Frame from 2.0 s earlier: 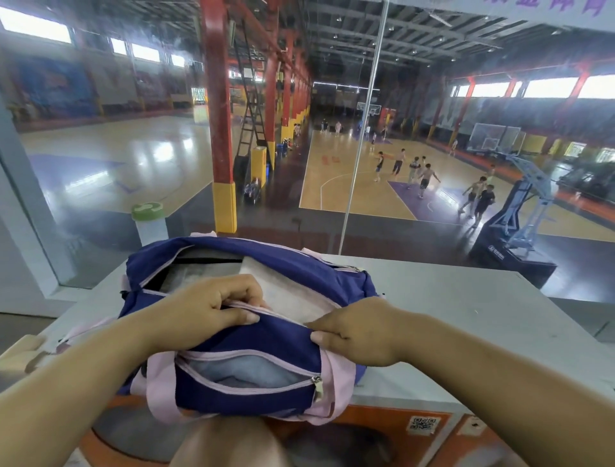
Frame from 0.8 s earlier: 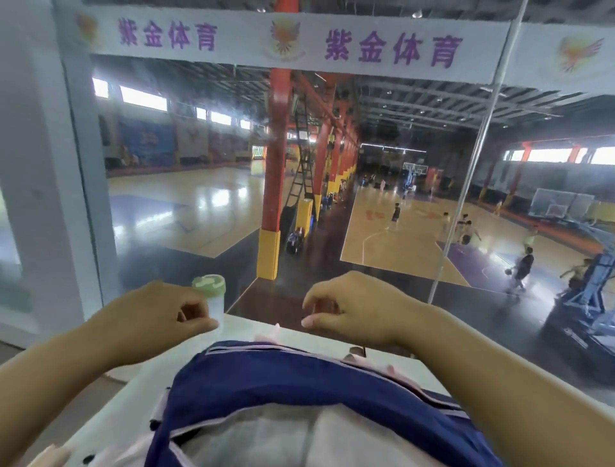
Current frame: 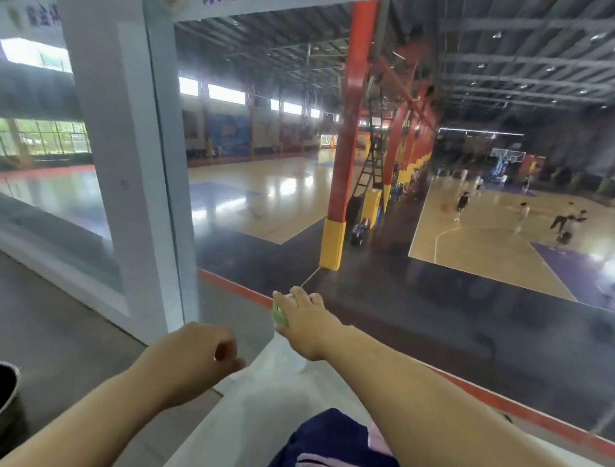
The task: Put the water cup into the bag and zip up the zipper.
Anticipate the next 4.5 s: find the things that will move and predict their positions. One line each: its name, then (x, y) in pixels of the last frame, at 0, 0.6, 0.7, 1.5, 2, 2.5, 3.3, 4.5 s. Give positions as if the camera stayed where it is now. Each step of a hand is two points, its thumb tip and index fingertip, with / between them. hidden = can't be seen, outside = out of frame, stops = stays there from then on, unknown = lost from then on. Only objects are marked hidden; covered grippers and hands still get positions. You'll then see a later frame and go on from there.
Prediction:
navy duffel bag with pink straps: (332, 445) (332, 445) outside outside outside outside outside outside
clear water cup with green lid: (288, 337) (428, 380) (478, 419) outside outside outside outside outside
left hand: (252, 351)/(236, 357) (358, 408)/(343, 408) (392, 458)/(375, 450) (359, 452)/(379, 405) outside/(401, 392) outside/(370, 417) outside unknown
right hand: (279, 322)/(279, 289) (413, 374)/(408, 307) (465, 411)/(457, 328) outside outside/(397, 437) outside/(391, 445) outside outside

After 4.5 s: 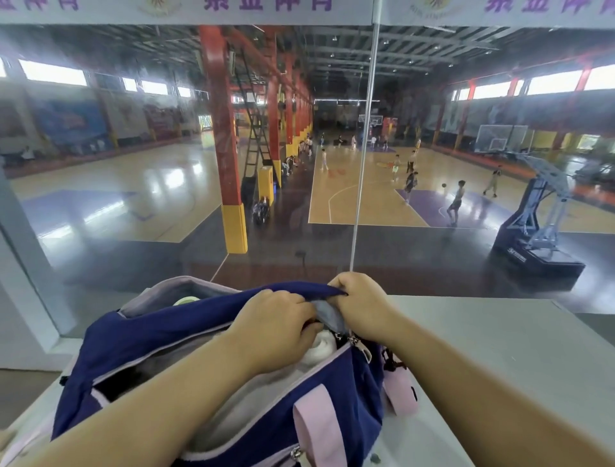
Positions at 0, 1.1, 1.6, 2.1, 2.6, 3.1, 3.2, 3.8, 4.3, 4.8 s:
navy duffel bag with pink straps: (226, 385) (228, 386) (233, 390) (240, 406) (228, 417) (222, 424) (222, 425) (215, 407) (224, 408) (228, 416)
left hand: (322, 318)/(309, 329) (341, 334)/(341, 325) (308, 311)/(316, 318) (208, 322)/(213, 327) (106, 368)/(97, 383) (105, 382)/(94, 389) (126, 382)/(115, 381) (299, 351)/(314, 325) (322, 335)/(328, 336) (397, 379)/(386, 377)
right hand: (331, 299)/(327, 306) (354, 323)/(349, 325) (364, 330)/(361, 328) (288, 321)/(283, 310) (278, 323)/(266, 326) (280, 331)/(272, 336) (278, 339)/(274, 341) (366, 366)/(373, 338) (397, 362)/(404, 383) (405, 368)/(399, 396)

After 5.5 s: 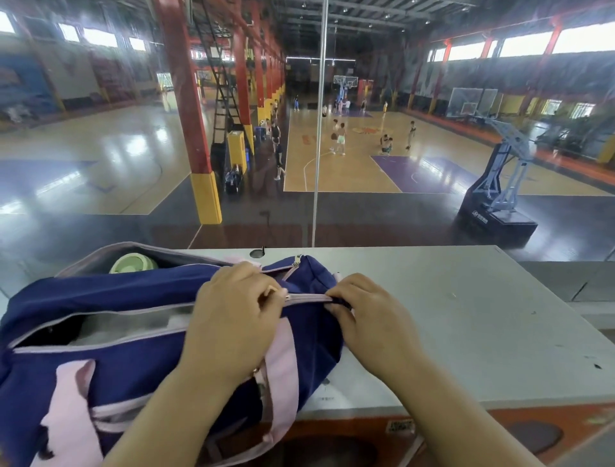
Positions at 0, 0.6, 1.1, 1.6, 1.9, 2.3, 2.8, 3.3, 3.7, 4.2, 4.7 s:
navy duffel bag with pink straps: (168, 351) (166, 357) (171, 357) (169, 358) (161, 358) (173, 332) (198, 310) (197, 315) (185, 333) (182, 342) (188, 353)
left hand: (282, 288)/(281, 300) (151, 310)/(159, 314) outside/(13, 362) outside (122, 313)/(112, 317) (281, 253)/(279, 259) (306, 251)/(299, 257) (282, 235)/(282, 239) (183, 239)/(179, 250) (148, 243)/(145, 255) (77, 263)/(82, 276)
right hand: (327, 297)/(322, 299) (206, 331)/(206, 303) (218, 323)/(212, 317) (214, 326)/(213, 322) (274, 293)/(272, 295) (314, 272)/(319, 255) (319, 265)/(310, 252) (303, 251)/(299, 249) (318, 254)/(317, 251) (236, 258)/(231, 263) (242, 262)/(235, 269)

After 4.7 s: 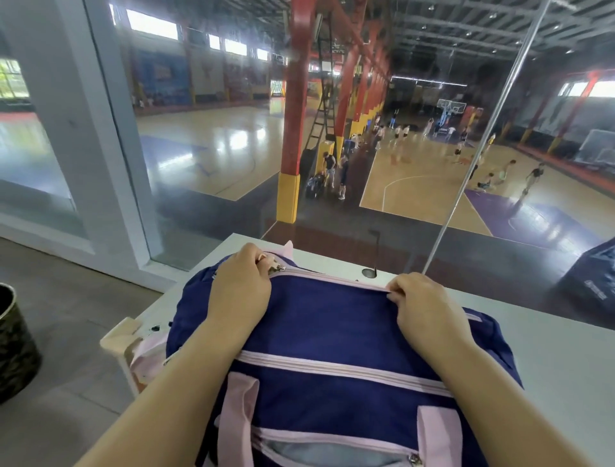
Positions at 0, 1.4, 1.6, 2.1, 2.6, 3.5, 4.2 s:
navy duffel bag with pink straps: (336, 366) (326, 374) (333, 376) (349, 350) (379, 325) (381, 329) (383, 332)
left hand: (262, 252)/(261, 264) (207, 272)/(206, 271) (271, 320)/(259, 293) (348, 367)/(342, 305) (386, 335)/(399, 328) (415, 368)/(414, 379) (312, 338)/(318, 345)
right hand: (396, 290)/(387, 294) (341, 285)/(336, 282) (365, 341)/(369, 318) (430, 363)/(422, 326) (461, 357)/(457, 349) (442, 398)/(436, 372) (442, 387)/(436, 359)

